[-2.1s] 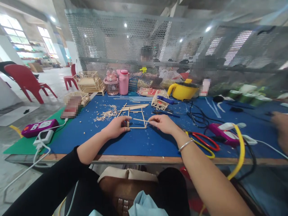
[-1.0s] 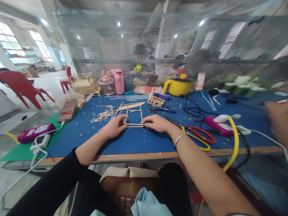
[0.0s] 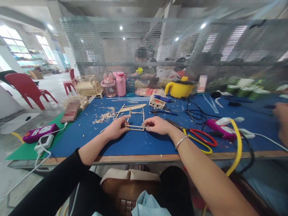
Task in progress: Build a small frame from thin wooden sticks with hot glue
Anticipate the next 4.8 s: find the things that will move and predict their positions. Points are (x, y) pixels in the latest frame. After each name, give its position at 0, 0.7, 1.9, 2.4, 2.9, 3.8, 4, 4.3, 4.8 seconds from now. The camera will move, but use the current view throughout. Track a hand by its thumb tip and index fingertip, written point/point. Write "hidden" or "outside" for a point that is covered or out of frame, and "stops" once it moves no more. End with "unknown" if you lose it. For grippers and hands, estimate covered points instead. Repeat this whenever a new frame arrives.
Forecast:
short wooden stick: (136, 127) (133, 124) (139, 119) (136, 110) (145, 115) (139, 109) (139, 110) (131, 104) (134, 107)
blue-handled cutting pliers: (161, 113) (161, 113) (161, 113) (162, 107) (154, 93) (149, 92) (150, 94) (164, 92) (144, 109)
left hand: (129, 129)/(132, 117) (128, 128)/(130, 117) (135, 119)/(138, 122) (134, 111)/(135, 111) (147, 114)/(148, 117) (141, 111)/(141, 115) (141, 111)/(141, 116) (136, 104)/(137, 108) (137, 106)/(139, 109)
right hand: (146, 130)/(143, 128) (142, 126)/(141, 126) (149, 120)/(147, 113) (163, 111)/(163, 111) (153, 105)/(154, 106) (162, 106)/(153, 103) (150, 114)/(135, 102) (156, 111)/(149, 97) (150, 120)/(141, 107)

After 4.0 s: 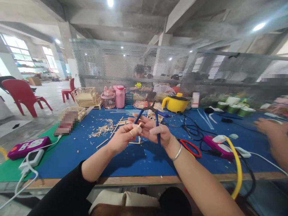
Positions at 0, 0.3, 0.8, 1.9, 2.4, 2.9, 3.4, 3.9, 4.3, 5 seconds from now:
short wooden stick: (138, 126) (130, 120) (133, 122) (131, 122) (121, 116) (131, 129) (129, 135) stops
blue-handled cutting pliers: (150, 113) (161, 111) (143, 126) (138, 124) (152, 131) hidden hidden hidden hidden hidden
left hand: (141, 128)/(140, 132) (135, 119)/(136, 123) (136, 122)/(137, 123) (136, 122)/(128, 131) (120, 120)/(124, 113) (129, 132)/(134, 120) (121, 127)/(124, 126) (123, 140)/(127, 128) (124, 137)/(126, 136) (125, 135)/(126, 131)
right hand: (149, 131)/(135, 118) (155, 127)/(148, 112) (148, 135)/(140, 121) (145, 130)/(142, 120) (152, 130)/(156, 122) (134, 130)/(132, 130) (138, 137)/(137, 139) (138, 137)/(137, 139) (137, 131)/(137, 135) (140, 137)/(138, 139)

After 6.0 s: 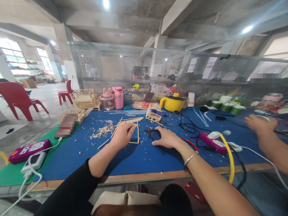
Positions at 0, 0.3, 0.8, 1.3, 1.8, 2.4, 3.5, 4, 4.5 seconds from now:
short wooden stick: (134, 125) (134, 121) (131, 121) (130, 120) (130, 121) (130, 123) (130, 126) (133, 126) (130, 120)
blue-handled cutting pliers: (153, 134) (156, 119) (147, 123) (142, 124) (142, 125) (141, 127) (139, 128) (144, 123) (148, 123)
left hand: (136, 127)/(137, 128) (135, 123)/(136, 129) (134, 121)/(135, 122) (133, 120)/(135, 122) (132, 120)/(134, 122) (133, 123)/(135, 127) (135, 127)/(128, 132) (136, 125)/(130, 130) (131, 119)/(134, 123)
right hand: (153, 144)/(156, 130) (156, 123)/(153, 116) (149, 130)/(144, 120) (147, 134)/(138, 120) (148, 136)/(138, 120) (148, 136)/(137, 123) (145, 135)/(136, 128) (149, 139)/(139, 132) (152, 133)/(145, 119)

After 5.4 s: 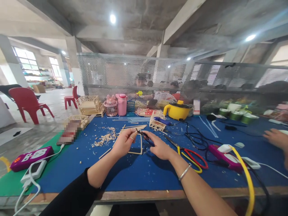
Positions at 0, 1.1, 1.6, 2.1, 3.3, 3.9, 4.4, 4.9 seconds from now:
short wooden stick: (135, 133) (131, 129) (131, 130) (133, 132) (137, 136) (139, 138) (133, 132) (136, 137)
blue-handled cutting pliers: (146, 137) (152, 129) (153, 150) stops
scissors with yellow and red handles: (189, 157) (189, 157) (184, 156) (199, 151) (151, 150) (153, 152) (172, 145) (183, 148)
left hand: (136, 132)/(137, 136) (135, 127)/(135, 132) (133, 128)/(136, 134) (137, 131)/(138, 134) (139, 136)/(140, 143) (139, 140)/(142, 143) (132, 133)/(138, 132) (133, 137)/(136, 134)
right hand: (152, 147)/(140, 131) (156, 140)/(149, 131) (173, 144)/(174, 142) (207, 154)/(197, 140) (144, 147)/(146, 144) (145, 149)/(150, 154) (166, 146)/(173, 146) (167, 136)/(167, 136)

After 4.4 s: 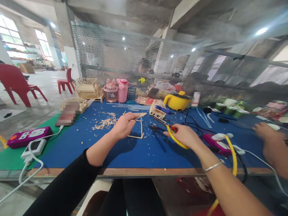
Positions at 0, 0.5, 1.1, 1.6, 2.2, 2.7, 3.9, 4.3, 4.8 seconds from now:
short wooden stick: (137, 118) (138, 123) (132, 131) (133, 130) (133, 132) (133, 132) (135, 134) stops
scissors with yellow and red handles: (173, 132) (183, 135) stops
left hand: (136, 119)/(142, 118) (136, 123)/(139, 120) (129, 114)/(129, 109) (125, 135)/(131, 123) (127, 136)/(133, 125) (127, 136)/(133, 124) (129, 135)/(132, 136) (129, 135)/(132, 135) (128, 139)/(132, 132)
right hand: (166, 133)/(173, 134) (168, 124)/(169, 124) (140, 132)/(139, 133) (140, 133)/(139, 135) (140, 135)/(139, 136) (142, 136)/(140, 136) (143, 135)/(140, 131) (144, 138)/(142, 137) (144, 137)/(142, 137)

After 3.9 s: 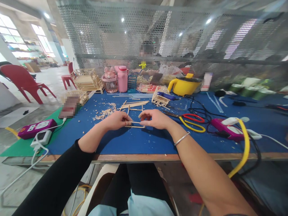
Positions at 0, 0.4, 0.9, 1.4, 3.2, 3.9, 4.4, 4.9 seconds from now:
right hand: (142, 123)/(140, 119) (144, 126)/(143, 125) (144, 125)/(143, 125) (146, 123)/(144, 123) (153, 130)/(151, 129) (144, 122)/(142, 120) stops

